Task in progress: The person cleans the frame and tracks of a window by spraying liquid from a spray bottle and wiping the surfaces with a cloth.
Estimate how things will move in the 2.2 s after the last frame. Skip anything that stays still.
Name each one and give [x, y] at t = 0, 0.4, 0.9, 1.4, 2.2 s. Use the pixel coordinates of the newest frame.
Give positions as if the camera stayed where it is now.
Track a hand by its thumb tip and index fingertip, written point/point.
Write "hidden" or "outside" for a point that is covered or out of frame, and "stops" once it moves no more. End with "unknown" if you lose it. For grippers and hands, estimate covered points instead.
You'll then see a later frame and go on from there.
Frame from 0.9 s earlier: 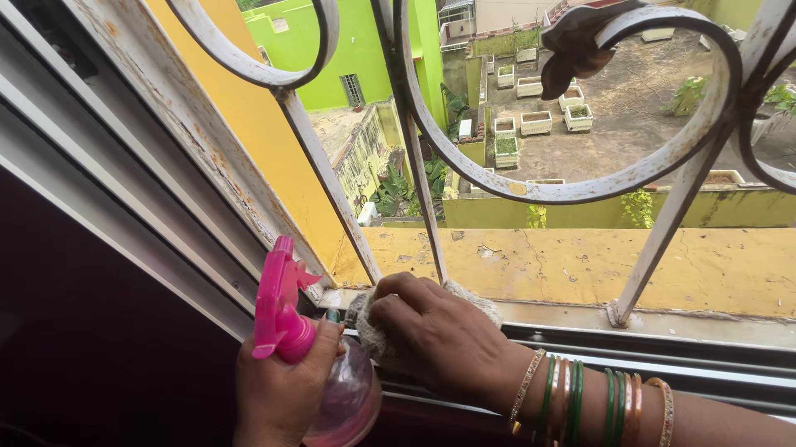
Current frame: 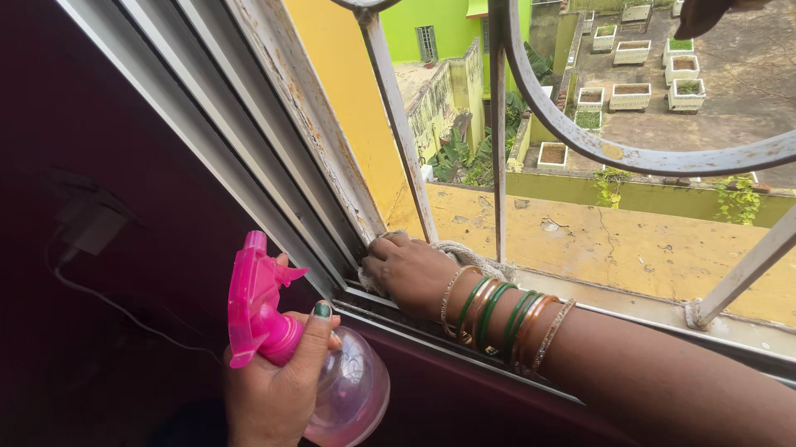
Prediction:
pink spray bottle: [305, 354] [305, 350] [252, 361] [289, 343] [436, 264]
grey-white cleaning cloth: [410, 269] [407, 282] [352, 271] [381, 276] [503, 314]
left hand: [323, 316]/[325, 315] [327, 314]/[318, 292] [290, 329]/[242, 260] [322, 300]/[314, 307] [470, 232]/[426, 191]
right hand: [390, 283]/[380, 273] [415, 276]/[412, 267] [361, 260]/[358, 242] [386, 291]/[379, 280] [503, 312]/[511, 243]

